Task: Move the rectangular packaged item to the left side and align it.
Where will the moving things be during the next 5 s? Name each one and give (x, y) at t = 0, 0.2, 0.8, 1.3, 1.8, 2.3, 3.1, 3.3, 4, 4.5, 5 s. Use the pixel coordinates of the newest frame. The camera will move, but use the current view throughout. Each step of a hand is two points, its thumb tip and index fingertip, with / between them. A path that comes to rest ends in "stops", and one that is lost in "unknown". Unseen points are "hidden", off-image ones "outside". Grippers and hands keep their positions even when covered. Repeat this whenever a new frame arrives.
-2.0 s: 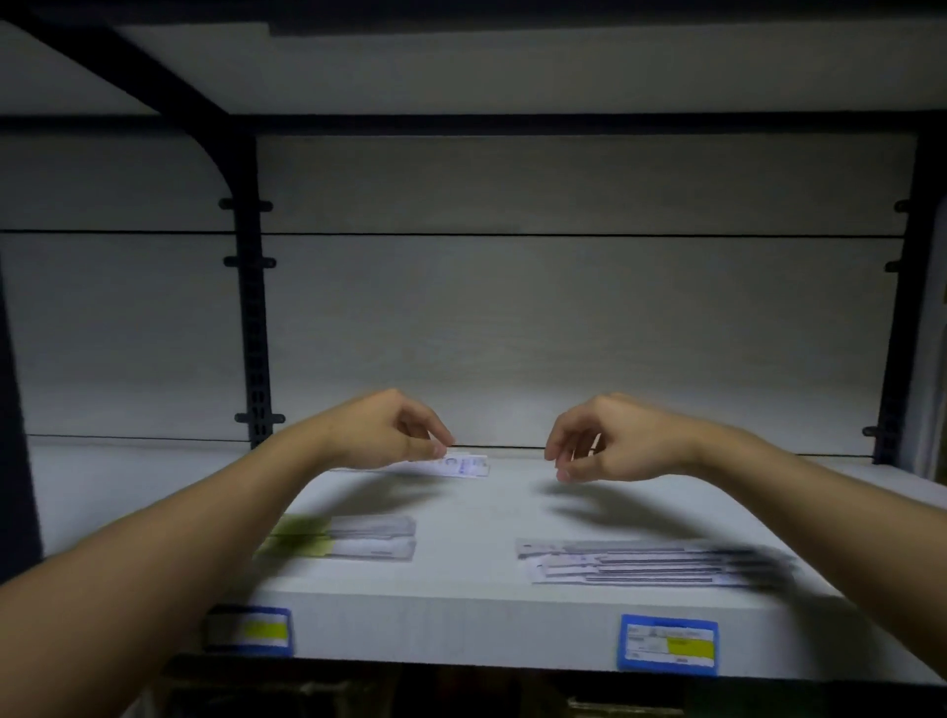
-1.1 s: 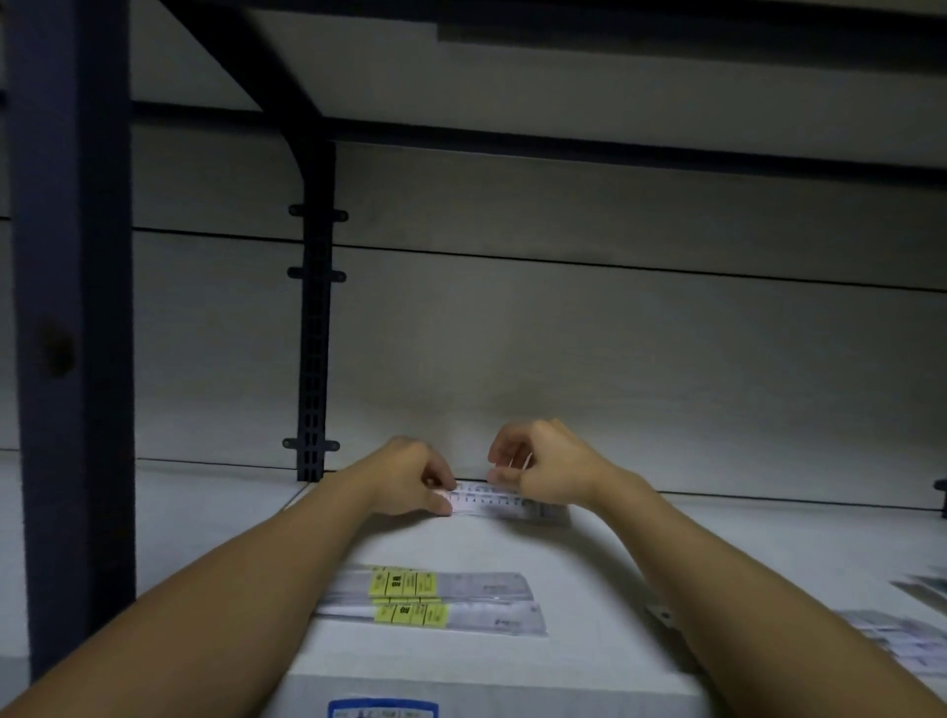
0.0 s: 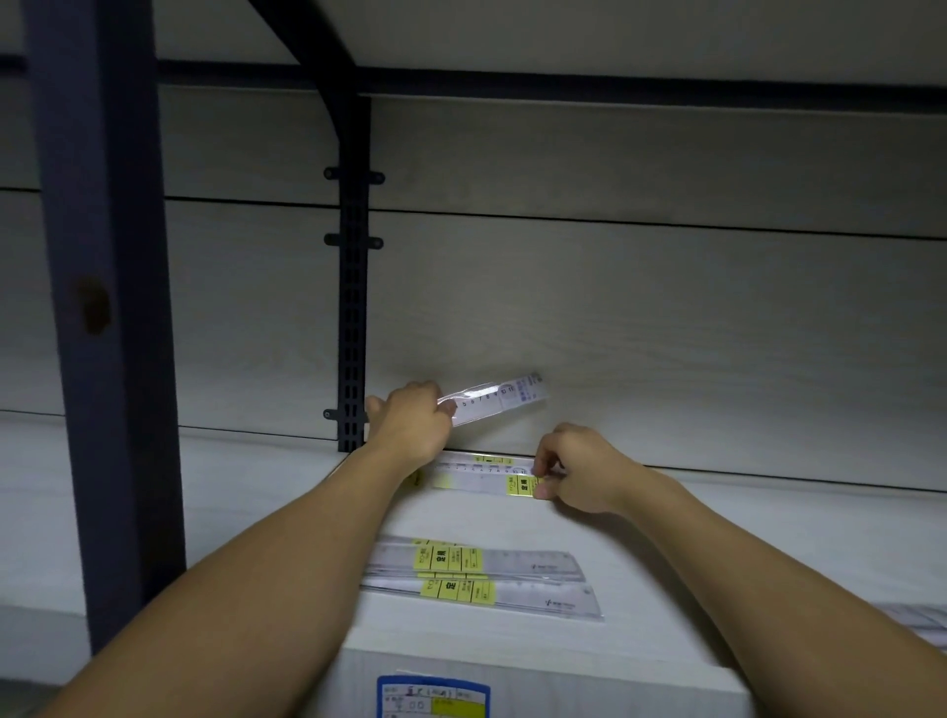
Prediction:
short clear packaged ruler: (473, 403) (476, 408) (492, 411) (554, 448) (777, 519) (891, 617) (877, 618) stops
long packaged ruler with yellow label: (511, 484) (517, 482) (606, 441) (771, 454) (938, 433) (916, 432) (733, 459) (626, 462) (459, 536) (464, 548) (464, 548)
short clear packaged ruler: (481, 468) (481, 468) (481, 468) (481, 468) (481, 468) (481, 468) (481, 468) (481, 468) (481, 468) (493, 474) (454, 415)
left hand: (443, 395)/(435, 416) (439, 403)/(439, 416) (458, 412)/(453, 415) (554, 443)/(557, 455) (759, 520)/(770, 524) (886, 613)/(856, 602) (578, 460)/(578, 466) (513, 414)/(517, 421) (449, 403)/(478, 417) (475, 477)/(468, 461) (428, 409)/(438, 405)
right hand: (533, 490)/(537, 475) (540, 494)/(544, 470) (650, 441)/(629, 436) (828, 455)/(805, 456) outside outside/(941, 433) (771, 464)/(760, 460) (662, 461)/(646, 457) (479, 539)/(469, 529) (578, 425)/(550, 423) (565, 410)/(556, 399)

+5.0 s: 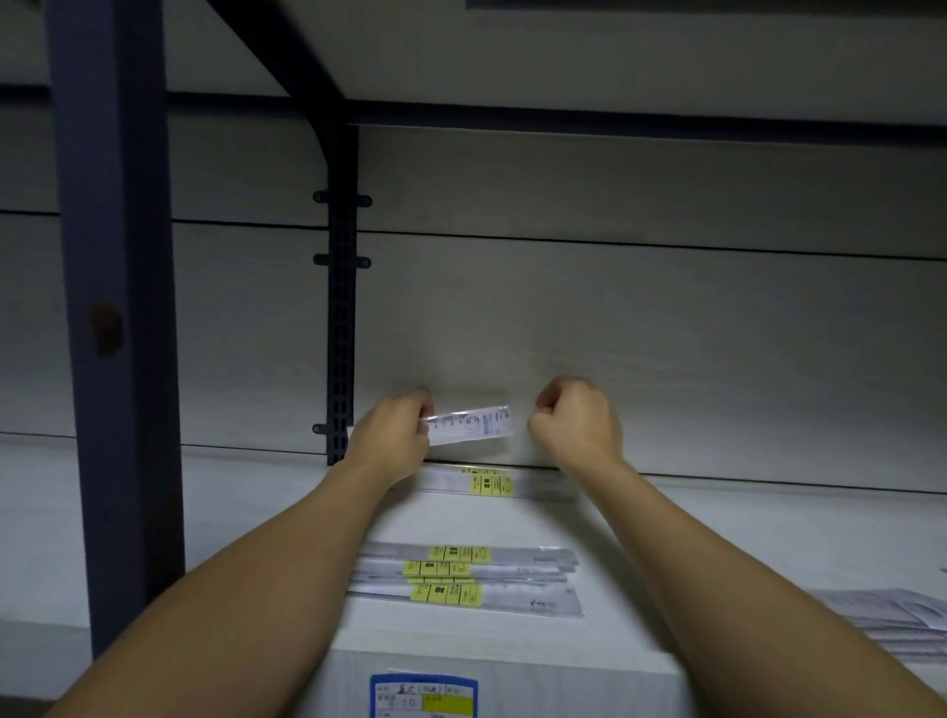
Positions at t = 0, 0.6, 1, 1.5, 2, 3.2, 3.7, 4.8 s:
short clear packaged ruler: (441, 428) (430, 421) (436, 415) (494, 413) (705, 452) (910, 609) stops
long packaged ruler with yellow label: (485, 484) (488, 482) (493, 473) (628, 450) (810, 464) (820, 451) (758, 463) (490, 488)
left hand: (415, 422)/(425, 418) (403, 416)/(416, 412) (409, 412)/(421, 408) (453, 410)/(470, 409) (640, 439)/(653, 439) (806, 557)/(781, 553) (602, 445)/(599, 453) (428, 389)/(452, 401)
right hand: (547, 420)/(538, 410) (504, 487)/(505, 464) (526, 469)/(518, 480) (669, 439)/(645, 443) (868, 454)/(833, 460) (886, 451)/(876, 461) (825, 463)/(823, 473) (521, 493)/(509, 490)

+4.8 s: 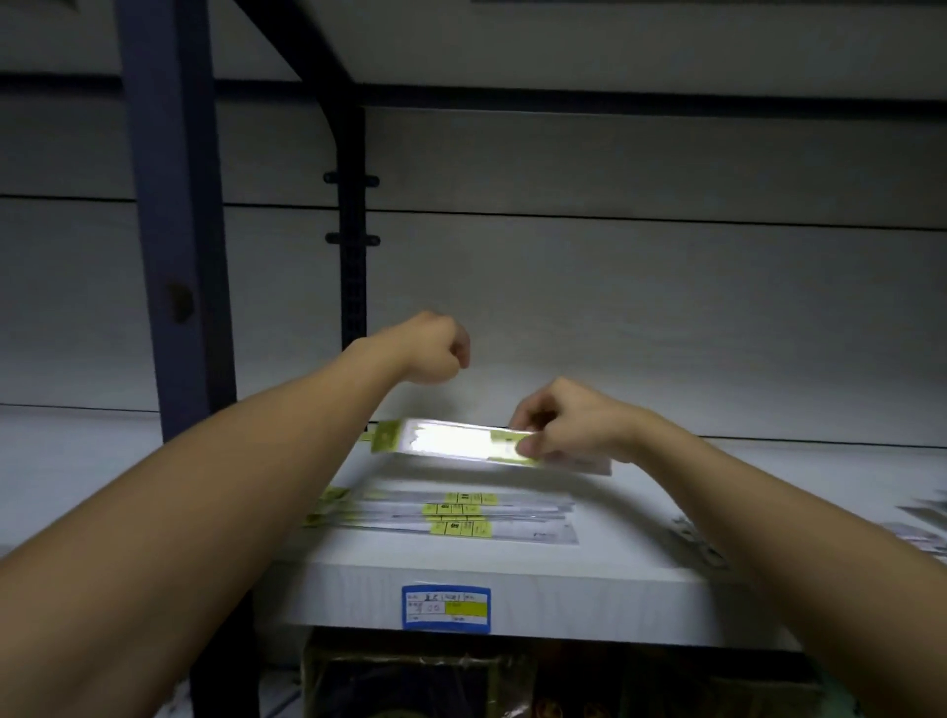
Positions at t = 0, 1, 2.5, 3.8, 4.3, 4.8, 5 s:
long packaged ruler with yellow label: (496, 446) (461, 506) (461, 506) (461, 506) (461, 506) hidden hidden
long packaged ruler with yellow label: hidden (485, 442) (437, 377) (489, 506) (515, 529) stops
long packaged ruler with yellow label: hidden hidden (512, 457) (535, 388) (541, 383) (521, 482) (515, 503)
left hand: (438, 357)/(460, 369) (470, 447)/(462, 437) (410, 383)/(417, 376) (452, 506)/(463, 497) (478, 475)/(480, 471) (387, 346)/(406, 344) (431, 379)/(435, 382)
right hand: (525, 446)/(514, 444) (551, 373)/(539, 371) (547, 456)/(534, 448) (558, 397)/(555, 392) (562, 393)/(558, 389) (550, 484)/(531, 475) (540, 515)/(531, 501)

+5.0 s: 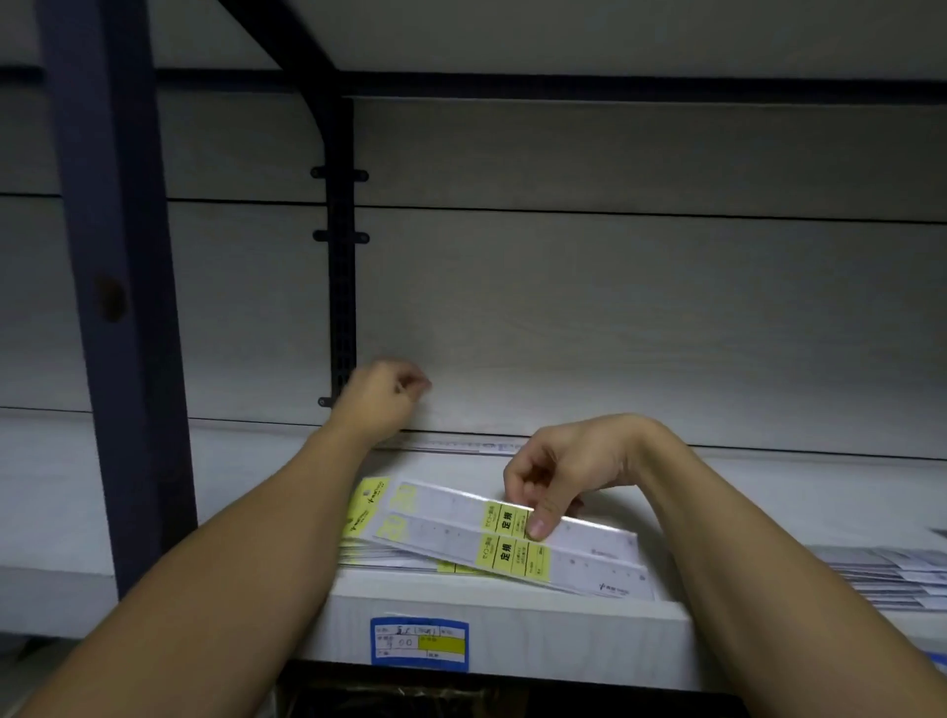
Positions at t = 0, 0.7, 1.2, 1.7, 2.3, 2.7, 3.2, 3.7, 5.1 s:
short clear packaged ruler: (456, 446) (449, 447) (414, 367) (417, 379) (420, 355) (477, 361) (628, 380) (770, 514) (730, 538)
long packaged ruler with yellow label: hidden hidden (474, 465) (485, 470) (512, 420) (583, 418) (782, 446) (892, 424) (582, 421)
left hand: (421, 383)/(426, 387) (413, 437)/(431, 429) (380, 378)/(389, 370) (386, 388)/(395, 376) (391, 365)/(409, 353) (436, 365)/(457, 360) (597, 380)/(620, 383) (781, 508)/(812, 510) (418, 434)/(434, 444)
right hand: (530, 534)/(521, 518) (555, 397)/(559, 408) (496, 447)/(501, 436) (490, 472)/(497, 464) (540, 424)/(520, 425) (612, 415)/(597, 415) (825, 440)/(809, 444) outside/(929, 428) (614, 414)/(594, 421)

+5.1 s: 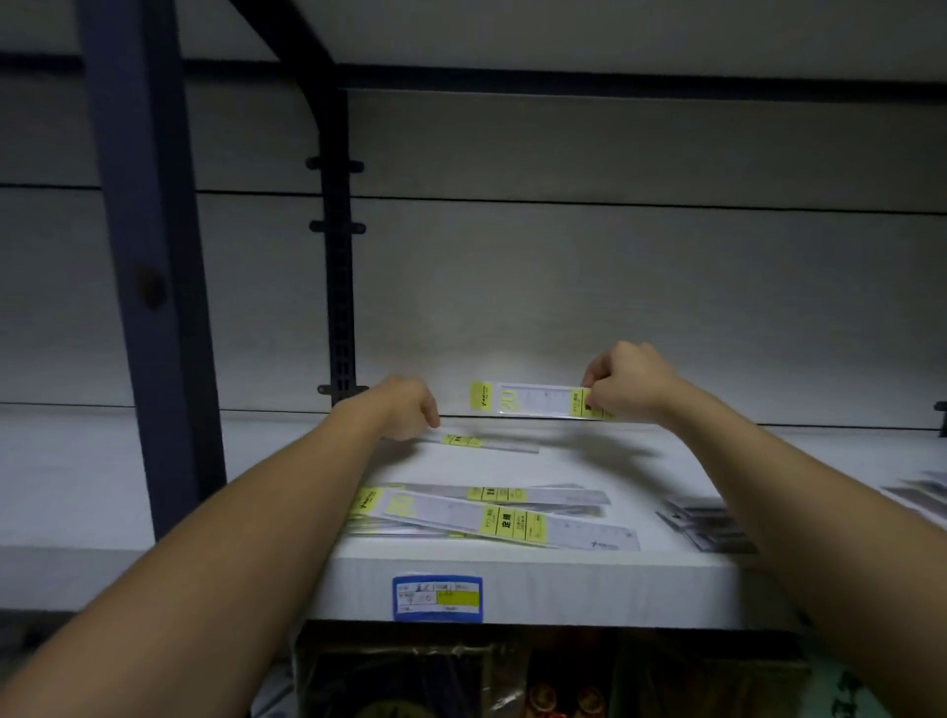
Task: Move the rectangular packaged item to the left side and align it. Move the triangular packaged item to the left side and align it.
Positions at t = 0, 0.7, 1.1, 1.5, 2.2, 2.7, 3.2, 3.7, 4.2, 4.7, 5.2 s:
long packaged ruler with yellow label: (574, 401) (585, 395) (503, 480) (503, 490) (508, 490) (508, 490) (508, 490) hidden hidden hidden hidden
long packaged ruler with yellow label: (456, 440) (435, 408) (451, 360) (453, 386) (446, 494) (447, 505) (447, 505) hidden hidden hidden hidden
bunch of yellow-topped triangle ruler packs: (925, 499) (925, 499) (925, 499) (925, 499) (925, 499) (925, 499) (925, 499) (925, 499) (925, 499) (853, 507) (844, 513)
left hand: (419, 418)/(434, 427) (414, 406)/(423, 403) (430, 363)/(435, 354) (421, 396)/(433, 394) (420, 500)/(424, 487) (464, 413)/(466, 414) (624, 412)/(633, 407) (721, 408)/(740, 401) (822, 415)/(823, 412) outside outside
right hand: (605, 394)/(586, 400) (608, 391)/(597, 391) (523, 484)/(514, 478) (518, 493)/(539, 476) (588, 432)/(575, 442) (573, 420)/(564, 418) (727, 443)/(707, 424) (842, 451)/(810, 429) (938, 461)/(901, 440) outside outside

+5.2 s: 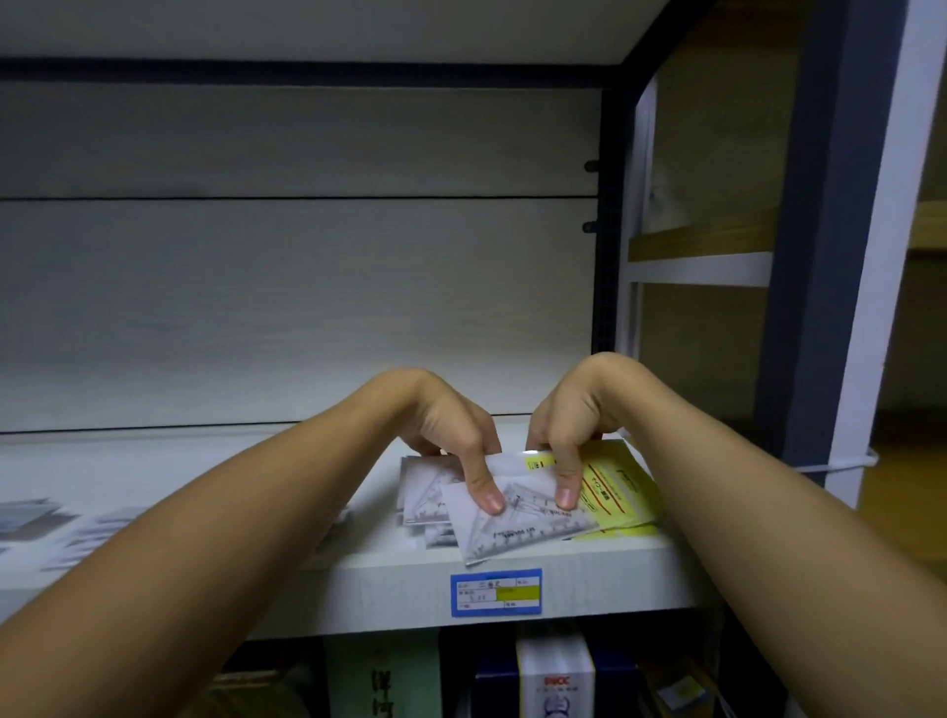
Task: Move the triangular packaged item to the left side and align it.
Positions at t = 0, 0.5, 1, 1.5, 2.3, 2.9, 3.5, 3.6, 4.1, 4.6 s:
bunch of yellow-topped triangle ruler packs: (530, 499) (527, 494) (504, 432) (494, 316) (489, 367) (487, 367) (485, 368) (485, 367) (536, 333) (514, 340)
left hand: (486, 508)/(488, 505) (486, 505)/(494, 502) (478, 455)/(485, 437) (485, 331)/(491, 319) (486, 365)/(484, 341) (488, 354)/(480, 335) (488, 384)/(489, 352) (483, 395)/(487, 354) (508, 362)/(486, 349) (487, 366)/(482, 355)
right hand: (572, 504)/(553, 496) (570, 498)/(549, 493) (537, 433)/(519, 377) (502, 343)/(494, 341) (477, 394)/(490, 369) (479, 394)/(476, 368) (479, 386)/(475, 384) (486, 401)/(481, 395) (495, 368)/(500, 350) (492, 362)/(493, 351)

